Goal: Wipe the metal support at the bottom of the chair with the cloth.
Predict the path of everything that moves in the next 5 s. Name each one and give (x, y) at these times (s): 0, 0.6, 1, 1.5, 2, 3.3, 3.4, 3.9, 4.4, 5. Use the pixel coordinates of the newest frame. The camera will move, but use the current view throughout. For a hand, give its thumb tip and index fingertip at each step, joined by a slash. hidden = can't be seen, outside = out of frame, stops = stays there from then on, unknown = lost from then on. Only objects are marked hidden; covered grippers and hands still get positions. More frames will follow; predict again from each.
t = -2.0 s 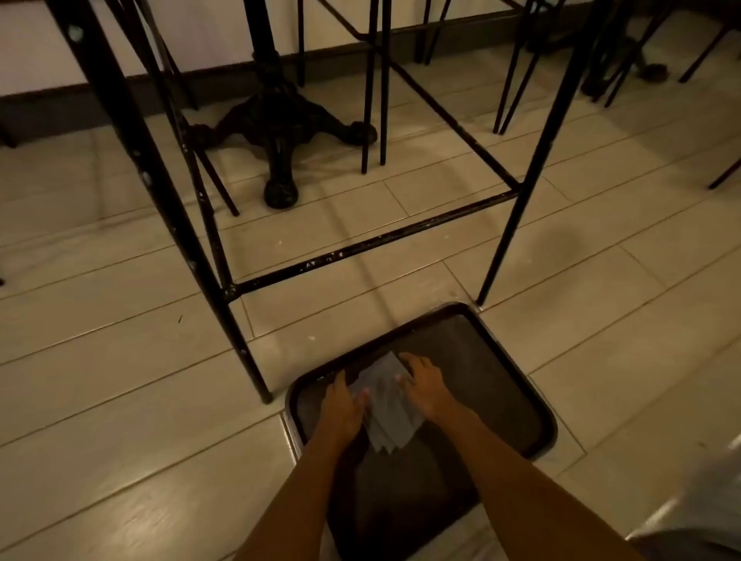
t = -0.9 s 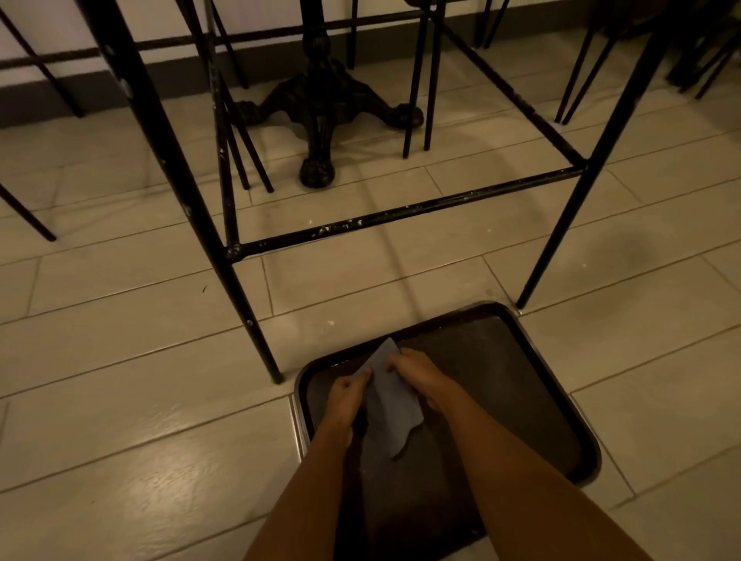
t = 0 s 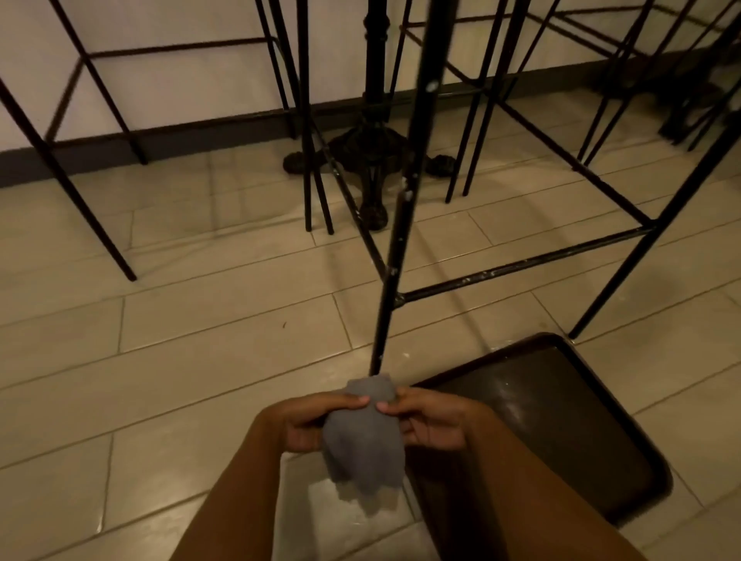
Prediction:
gray cloth: (366, 437) (245, 277) (256, 176) (274, 137) (308, 139) (332, 138) (334, 141) (328, 135) (325, 141) (333, 153)
left hand: (365, 402)/(373, 409) (258, 241)/(276, 252) (261, 144)/(268, 157) (277, 119)/(279, 122) (316, 115)/(318, 122) (326, 138)/(326, 130) (326, 140)/(328, 131) (322, 135)/(325, 128) (323, 132)/(328, 132) (329, 150)/(335, 145)
right hand: (375, 406)/(360, 394) (270, 259)/(264, 252) (319, 180)/(324, 168) (353, 220)/(358, 203) (352, 214)/(356, 198) (354, 225)/(357, 202) stops

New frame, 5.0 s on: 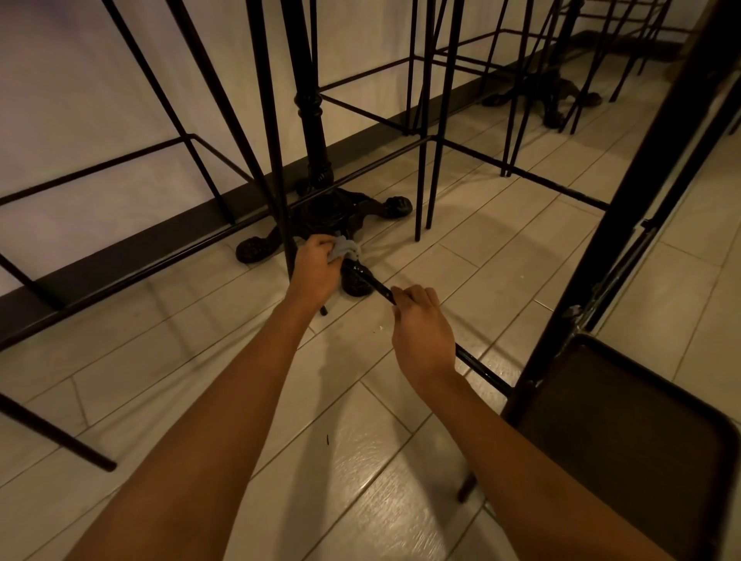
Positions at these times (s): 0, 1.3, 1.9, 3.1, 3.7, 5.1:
gray cloth: (343, 250) (352, 267) (387, 290) (380, 345) (379, 318) (381, 325)
left hand: (340, 249)/(339, 240) (348, 261)/(350, 259) (385, 292)/(383, 280) (408, 328)/(423, 293) (342, 271)/(364, 247) (359, 273)/(368, 275)
right hand: (403, 318)/(395, 294) (405, 314)/(400, 291) (422, 326)/(414, 306) (403, 280)/(397, 267) (391, 345)/(379, 301) (396, 331)/(399, 284)

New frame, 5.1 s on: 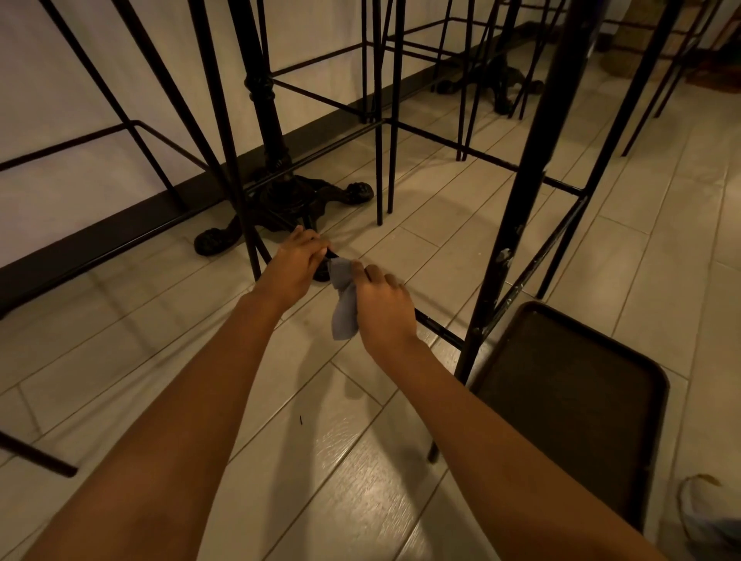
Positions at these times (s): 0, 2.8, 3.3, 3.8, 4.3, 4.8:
gray cloth: (344, 297) (385, 316) (390, 318) (396, 319) (402, 316) (409, 339)
left hand: (320, 249)/(330, 252) (367, 268)/(372, 259) (375, 286)/(381, 284) (375, 285)/(382, 282) (378, 297)/(385, 276) (410, 330)/(414, 339)
right hand: (358, 301)/(359, 257) (388, 325)/(380, 293) unknown

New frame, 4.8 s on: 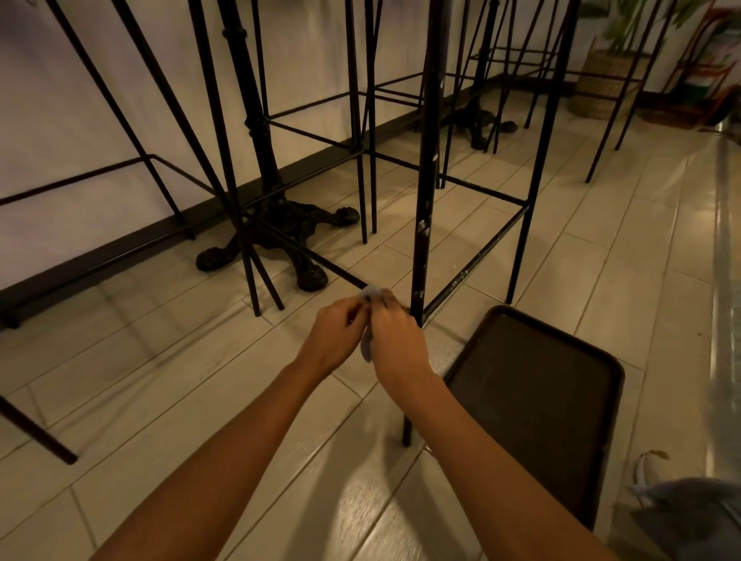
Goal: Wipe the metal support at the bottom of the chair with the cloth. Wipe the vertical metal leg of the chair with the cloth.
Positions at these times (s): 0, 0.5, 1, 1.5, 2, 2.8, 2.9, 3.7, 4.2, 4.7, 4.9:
gray cloth: (369, 312) (375, 300) (381, 267) (405, 124) outside (450, 10) (453, 5) (460, 1) (453, 88) (450, 102) (445, 144)
left hand: (369, 303)/(374, 313) (382, 295)/(385, 306) (369, 235)/(377, 236) (394, 87)/(390, 78) outside (447, 10)/outside (447, 4)/outside (461, 14)/outside (456, 104)/(453, 69) (449, 121)/(444, 82) (444, 162)/(444, 122)
right hand: (374, 336)/(368, 294) (377, 326)/(373, 283) (453, 318)/(438, 286) (442, 314)/(420, 282) (422, 321)/(413, 305) (410, 317)/(409, 299) (414, 314)/(409, 298) (414, 313)/(409, 295) (413, 313)/(410, 302) stops

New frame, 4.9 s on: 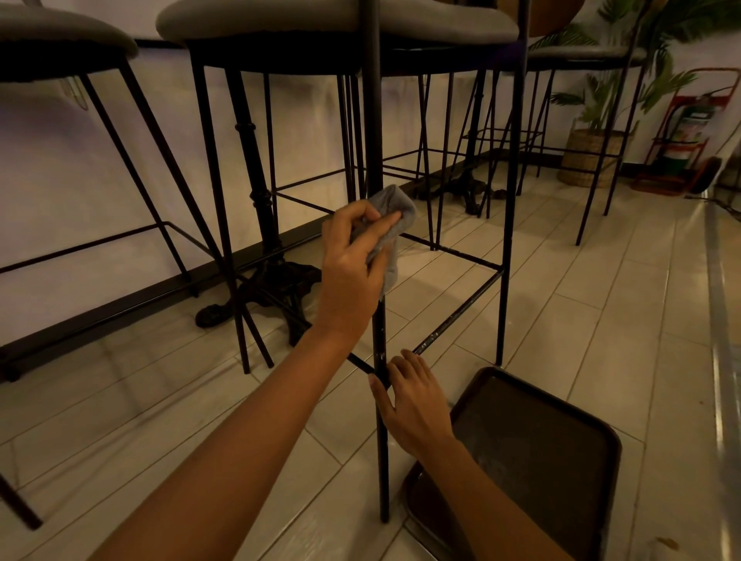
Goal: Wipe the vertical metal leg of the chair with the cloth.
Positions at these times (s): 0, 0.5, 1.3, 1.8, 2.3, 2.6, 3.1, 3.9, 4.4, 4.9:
gray cloth: (389, 226) (387, 213) (385, 266) (386, 299) (387, 312) (389, 349) (385, 338) (390, 360) (388, 364) (387, 382)
left hand: (389, 240)/(388, 208) (387, 229)/(385, 198) (382, 279)/(383, 248) (380, 311)/(384, 283) (383, 324)/(386, 296) (389, 354)/(388, 328) (383, 348)/(384, 322) (394, 376)/(389, 351) (390, 378)/(385, 356) (389, 399)/(384, 380)
right hand: (372, 375)/(379, 367) (372, 376)/(378, 365) (377, 379)/(380, 365) (392, 381)/(383, 364) (397, 383)/(386, 367) (395, 383)/(385, 368) (394, 383)/(385, 369) (396, 383)/(385, 365) stops

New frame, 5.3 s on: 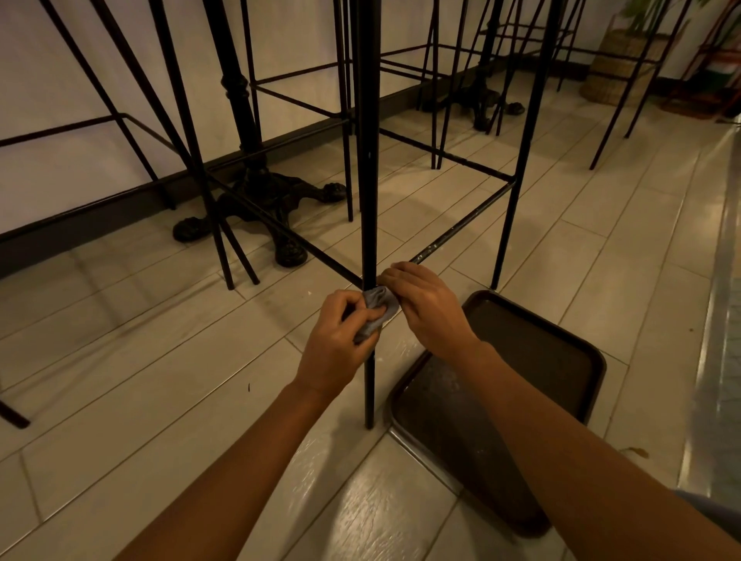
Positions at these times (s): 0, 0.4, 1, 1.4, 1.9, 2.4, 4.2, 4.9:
gray cloth: (379, 309) (372, 318) (379, 341) (380, 352) (376, 366) (378, 379) (378, 417) (380, 417)
left hand: (380, 329)/(374, 309) (374, 338)/(371, 317) (373, 363)/(375, 341) (373, 376)/(376, 354) (373, 389)/(373, 368) (380, 396)/(377, 379) (380, 423)/(375, 423) (386, 418)/(374, 422)

